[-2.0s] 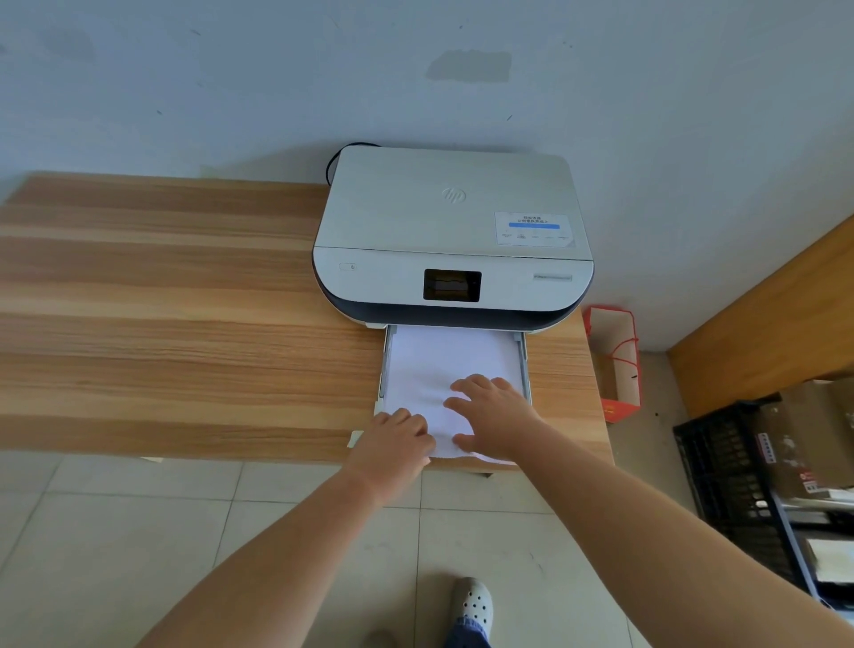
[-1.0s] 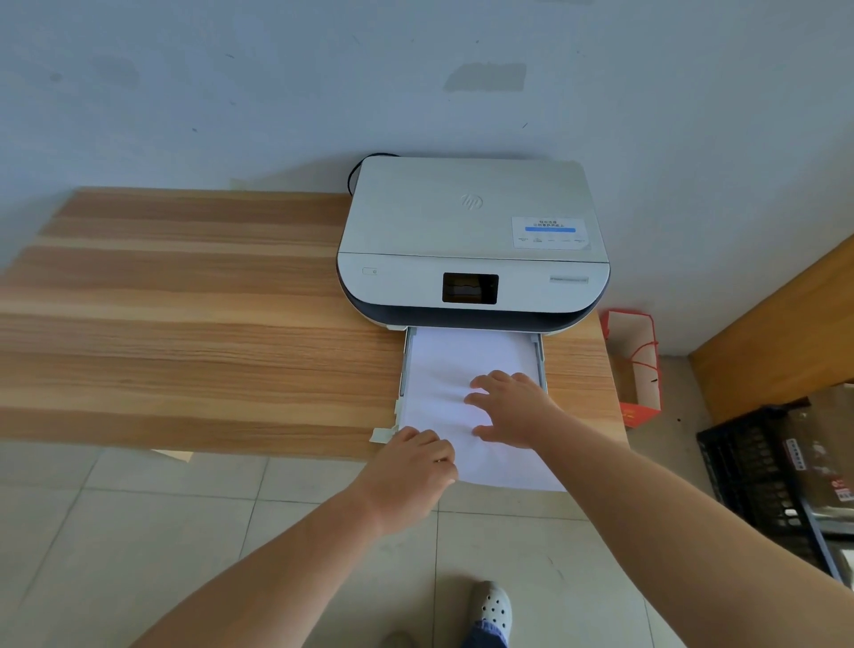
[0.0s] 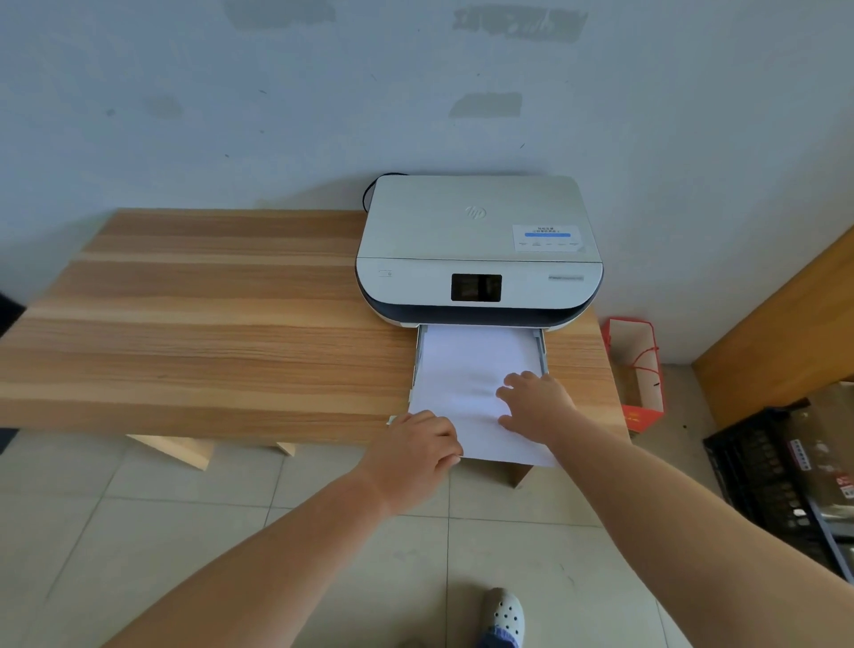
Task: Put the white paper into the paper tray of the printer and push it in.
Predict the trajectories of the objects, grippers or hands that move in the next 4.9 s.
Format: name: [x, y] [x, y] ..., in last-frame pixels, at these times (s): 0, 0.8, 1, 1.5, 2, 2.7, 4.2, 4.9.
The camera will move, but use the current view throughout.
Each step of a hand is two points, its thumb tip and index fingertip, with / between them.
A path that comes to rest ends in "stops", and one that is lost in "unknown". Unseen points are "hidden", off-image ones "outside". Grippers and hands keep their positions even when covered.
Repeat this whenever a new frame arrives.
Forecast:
white paper sheet: [480, 395] [492, 399] [499, 429] [491, 408] [485, 427] [487, 419] [481, 391] [481, 374]
left hand: [453, 451]/[457, 460] [457, 453]/[458, 465] [459, 442]/[460, 453] [447, 349]/[446, 365] [446, 350]/[452, 304] [475, 434]/[463, 399] [467, 395]/[454, 371] [462, 394]/[459, 367]
right hand: [500, 414]/[500, 391] [542, 423]/[536, 397] [553, 457]/[538, 416] [531, 431]/[537, 419] [529, 418]/[526, 410] [524, 429]/[529, 430] [497, 389]/[502, 359] [496, 393]/[493, 363]

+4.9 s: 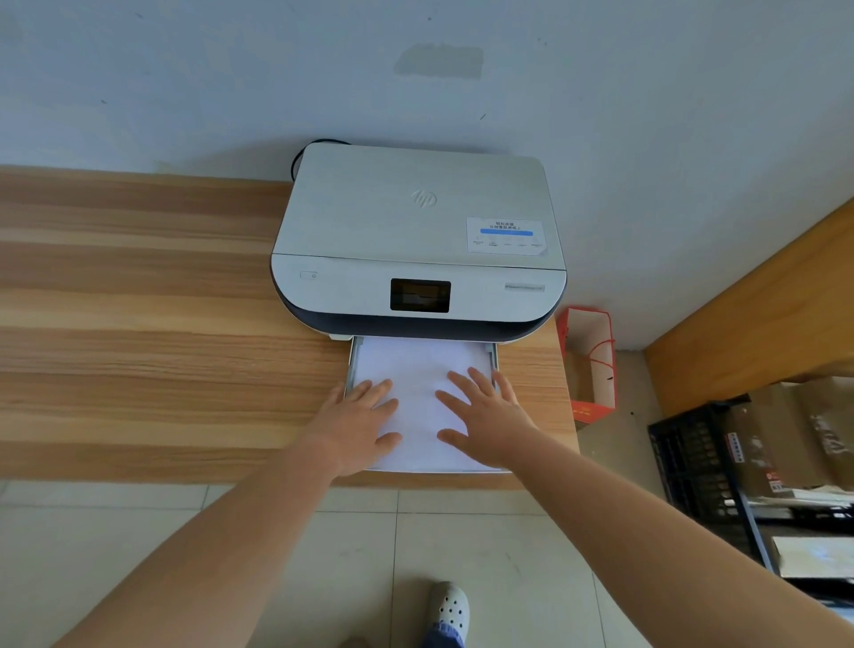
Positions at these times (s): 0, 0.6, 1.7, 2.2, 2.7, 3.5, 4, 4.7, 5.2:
left hand: [398, 429]/[398, 391] [392, 451]/[405, 403] [391, 442]/[404, 395] [389, 452]/[399, 397] [385, 458]/[398, 407] [355, 379]/[345, 391] [351, 381]/[350, 389] [379, 398]/[367, 395] [399, 472]/[407, 415]
right hand: [438, 426]/[438, 385] [438, 458]/[427, 405] [437, 451]/[429, 394] [448, 457]/[441, 397] [451, 466]/[443, 405] [500, 388]/[500, 393] [501, 390]/[494, 389] [471, 398]/[486, 392] [443, 482]/[441, 420]

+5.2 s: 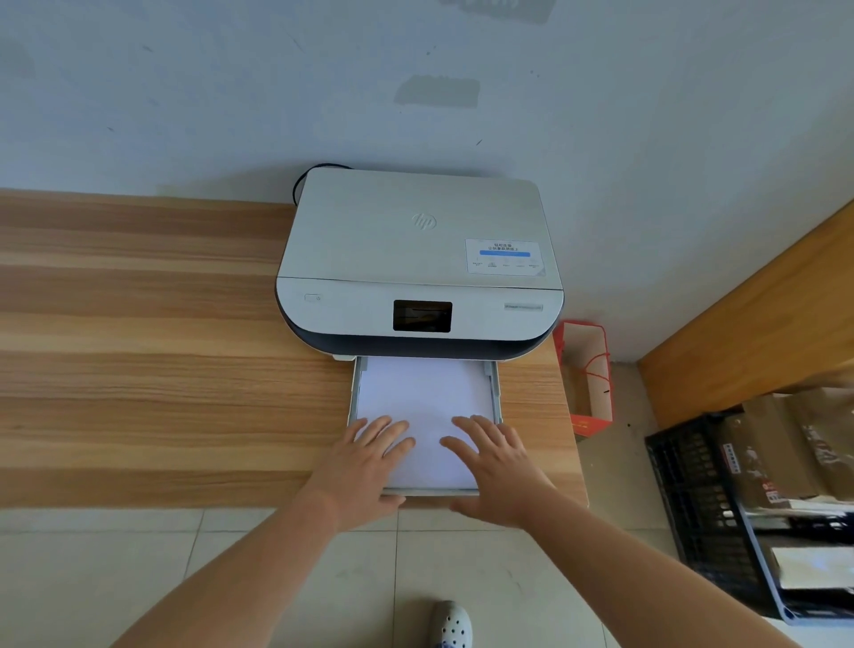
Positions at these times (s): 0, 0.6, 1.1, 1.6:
white paper sheet: [424, 420] [425, 392] [427, 373] [427, 363]
grey printer paper tray: [424, 428] [425, 400] [428, 379] [428, 365]
left hand: [404, 492]/[411, 435] [406, 441]/[403, 373] [401, 394]/[398, 329] [389, 373]/[396, 316]
right hand: [448, 502]/[445, 438] [453, 440]/[452, 372] [456, 394]/[454, 326] [456, 374]/[454, 311]

